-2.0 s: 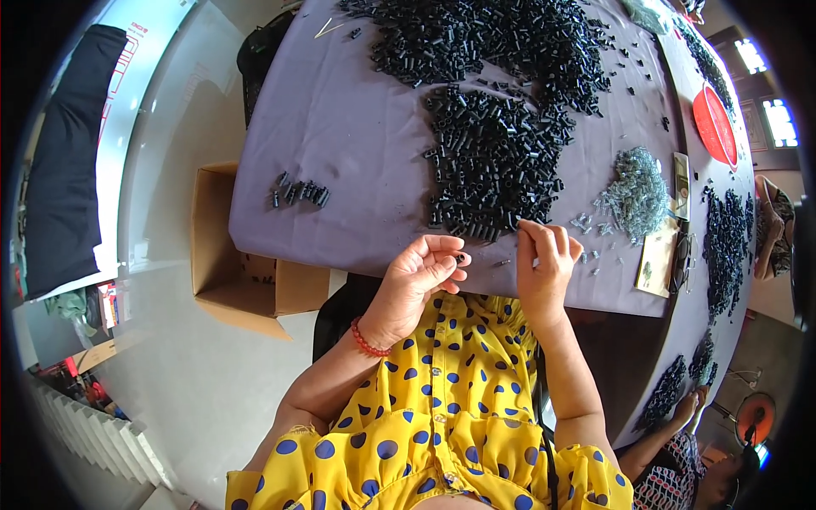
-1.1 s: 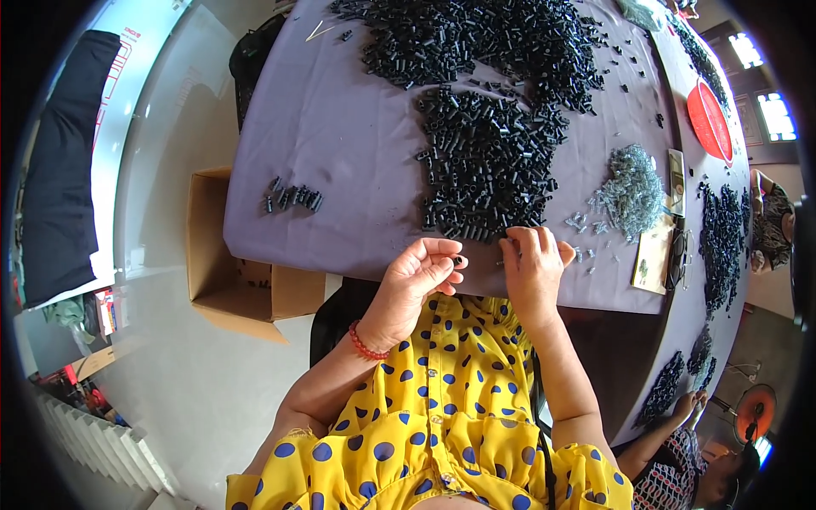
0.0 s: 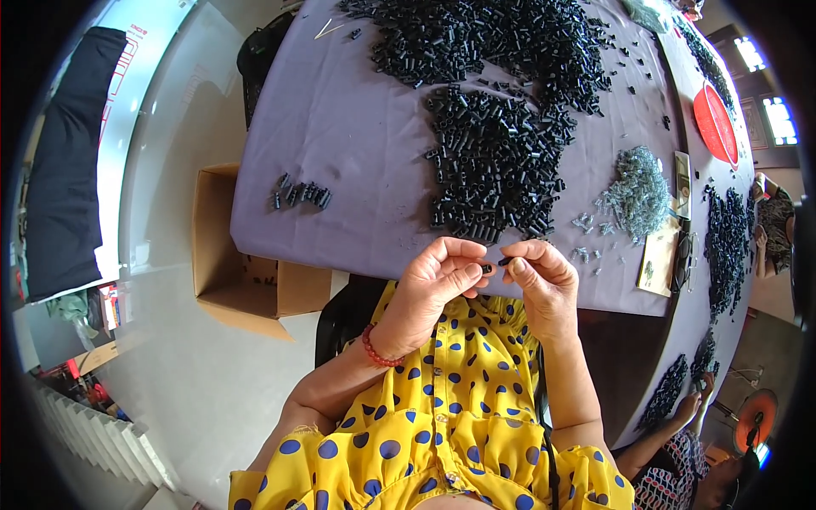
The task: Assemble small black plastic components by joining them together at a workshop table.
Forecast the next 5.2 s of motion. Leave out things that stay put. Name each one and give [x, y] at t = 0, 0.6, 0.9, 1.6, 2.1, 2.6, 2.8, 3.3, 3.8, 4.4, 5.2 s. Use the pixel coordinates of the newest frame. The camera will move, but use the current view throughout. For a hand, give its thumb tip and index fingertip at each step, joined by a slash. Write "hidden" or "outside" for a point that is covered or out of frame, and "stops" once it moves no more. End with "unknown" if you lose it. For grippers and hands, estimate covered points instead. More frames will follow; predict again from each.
black plastic tube socket: [486, 268] [489, 270] [487, 270] [486, 270] [486, 272] [487, 276] [487, 277] [486, 278] [490, 280] [488, 279] [302, 189]
small black plastic plug: [505, 261] [499, 265] [498, 265] [495, 266] [493, 267] [493, 271] [493, 272] [490, 271] [491, 271] hidden hidden
left hand: [474, 265]/[479, 251] [476, 267]/[479, 253] [474, 267]/[476, 253] [474, 269]/[477, 253] [478, 274]/[479, 255] [476, 273]/[480, 256] [477, 273]/[480, 255] [476, 271]/[479, 257] [477, 270]/[485, 255] [478, 271]/[489, 262] [310, 192]/[293, 179]

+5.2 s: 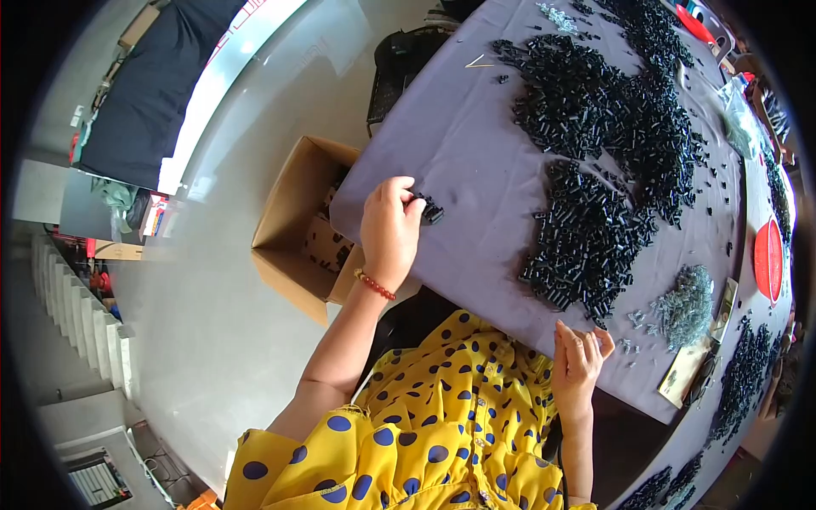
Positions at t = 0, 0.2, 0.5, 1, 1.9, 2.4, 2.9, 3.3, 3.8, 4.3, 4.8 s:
left hand: [422, 203]/[412, 185] [417, 199]/[409, 181] [454, 220]/[451, 202] [535, 285]/[554, 275] [538, 313]/[550, 306] [537, 311]/[537, 312] [536, 309]/[545, 318] [544, 321]/[549, 326] [547, 328]/[555, 319] [547, 324]/[555, 318] [545, 330]/[548, 318]
right hand: [563, 336]/[562, 324] [564, 336]/[564, 325] [569, 338]/[570, 326] [582, 345]/[587, 334] [562, 332]/[568, 332] [571, 336]/[573, 322] [566, 335]/[571, 330] [566, 334]/[572, 327] [558, 335]/[570, 317] [557, 335]/[563, 325] [568, 346]/[575, 335]

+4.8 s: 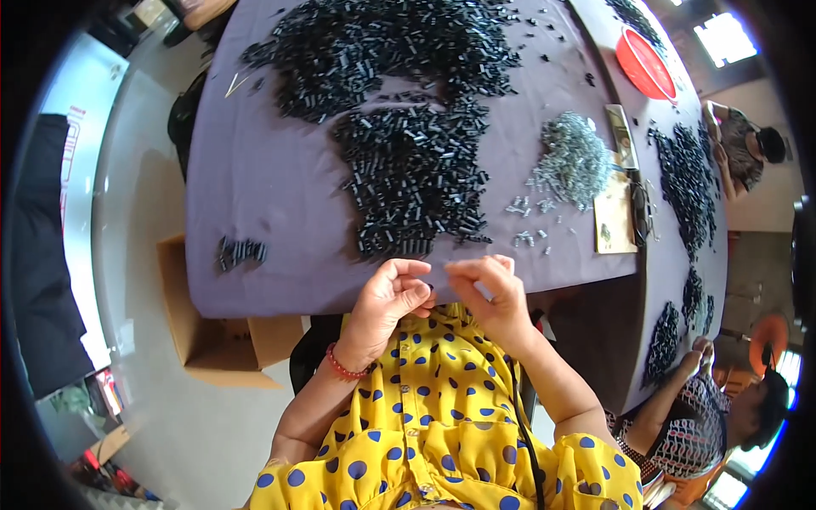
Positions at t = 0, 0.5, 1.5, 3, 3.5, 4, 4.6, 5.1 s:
black plastic tube socket: [430, 287] [426, 284] [427, 281] [420, 270] [423, 275] [427, 277] [426, 281] [427, 285]
small black plastic plug: hidden hidden hidden [441, 261] [440, 266] [439, 267] [437, 272] [434, 277]
left hand: [424, 284]/[425, 268] [419, 276]/[423, 265] [424, 276]/[428, 262] [413, 273]/[416, 251] [418, 276]/[420, 255] [420, 278]/[422, 258] stops
right hand: [462, 281]/[458, 269] [510, 258]/[507, 241] [474, 248]/[474, 241] [451, 259]/[445, 254] [446, 265]/[440, 256] [446, 266]/[439, 258] [445, 269]/[438, 262] [441, 276]/[433, 266]

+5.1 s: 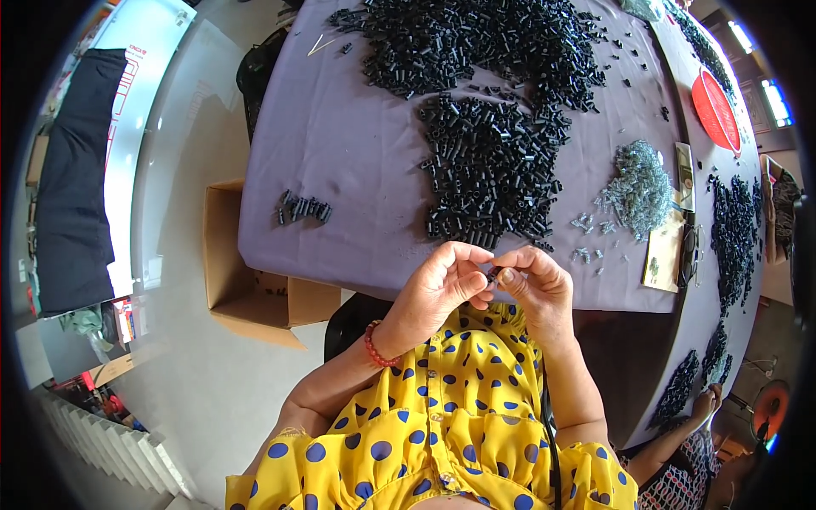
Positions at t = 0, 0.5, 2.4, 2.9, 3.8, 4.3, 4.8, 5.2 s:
black plastic tube socket: [490, 278] [491, 282] [487, 287] [420, 256] [324, 213] stops
left hand: [482, 278]/[487, 257] [480, 274]/[485, 261] [477, 273]/[480, 249] [367, 215]/[348, 198] [389, 212]/[389, 199] [443, 225]/[439, 211] [456, 230]/[453, 219] [452, 227]/[449, 216]
right hand: [502, 273]/[496, 261] [498, 277]/[500, 270] [475, 293]/[488, 271] [506, 272]/[501, 258] [506, 270]/[499, 259] [504, 268]/[499, 251] [500, 254]/[489, 224] [497, 253]/[483, 220]

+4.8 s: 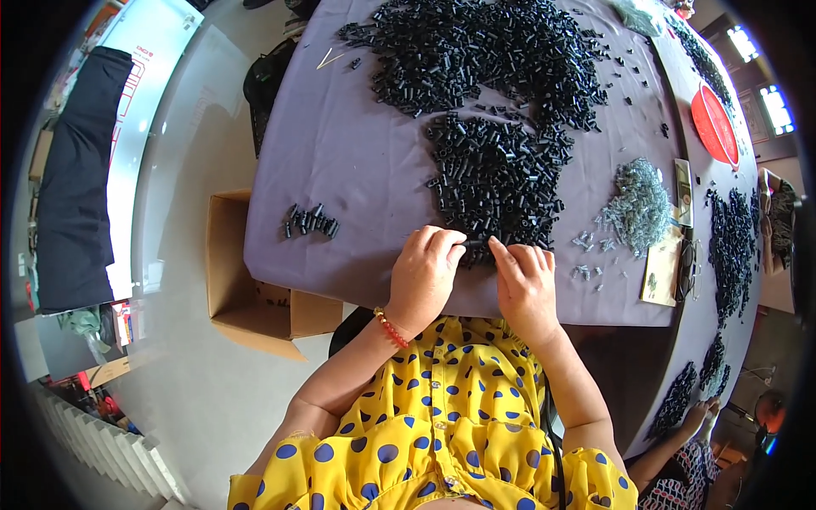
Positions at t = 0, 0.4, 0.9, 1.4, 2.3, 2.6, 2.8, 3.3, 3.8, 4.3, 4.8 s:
black plastic tube socket: hidden hidden hidden hidden [473, 278] [494, 295] [490, 289] [487, 289] [492, 290] [492, 290] [487, 285]
left hand: [460, 248]/[458, 237] [456, 245]/[453, 234] [441, 237]/[438, 228] [441, 264]/[445, 249] [467, 277]/[476, 271] [484, 290]/[495, 285] [483, 288]/[496, 282] [481, 284]/[496, 286] [485, 286]/[495, 288] [485, 287]/[494, 288] [480, 284]/[490, 284]
right hand: [503, 272]/[493, 242] [500, 271]/[487, 238] [506, 280]/[488, 251] [486, 270]/[477, 240] [562, 273]/[568, 262] [577, 282]/[581, 269] [574, 285]/[577, 272] [577, 285]/[577, 269] [576, 284]/[573, 270] [576, 276]/[577, 268] [575, 271]/[578, 268]

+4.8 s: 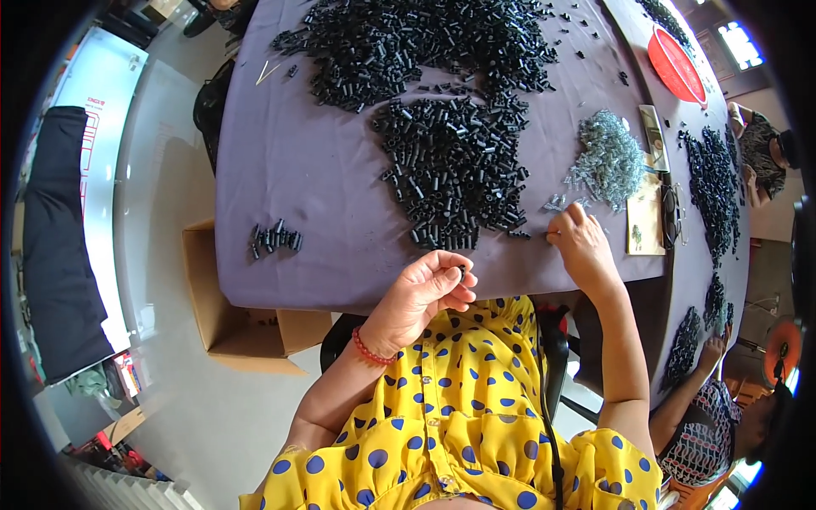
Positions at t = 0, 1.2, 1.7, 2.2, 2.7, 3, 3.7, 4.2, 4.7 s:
small black plastic plug: hidden hidden hidden hidden hidden hidden [492, 257] [478, 263] [474, 263]
right hand: [554, 237]/[556, 233] [528, 256]/[531, 247] [485, 278]/[478, 265] [474, 278]/[473, 269] [495, 249]/[493, 240] [507, 220]/[512, 215] [502, 243]/[491, 246] [487, 262]/[480, 250] [481, 260]/[473, 250]

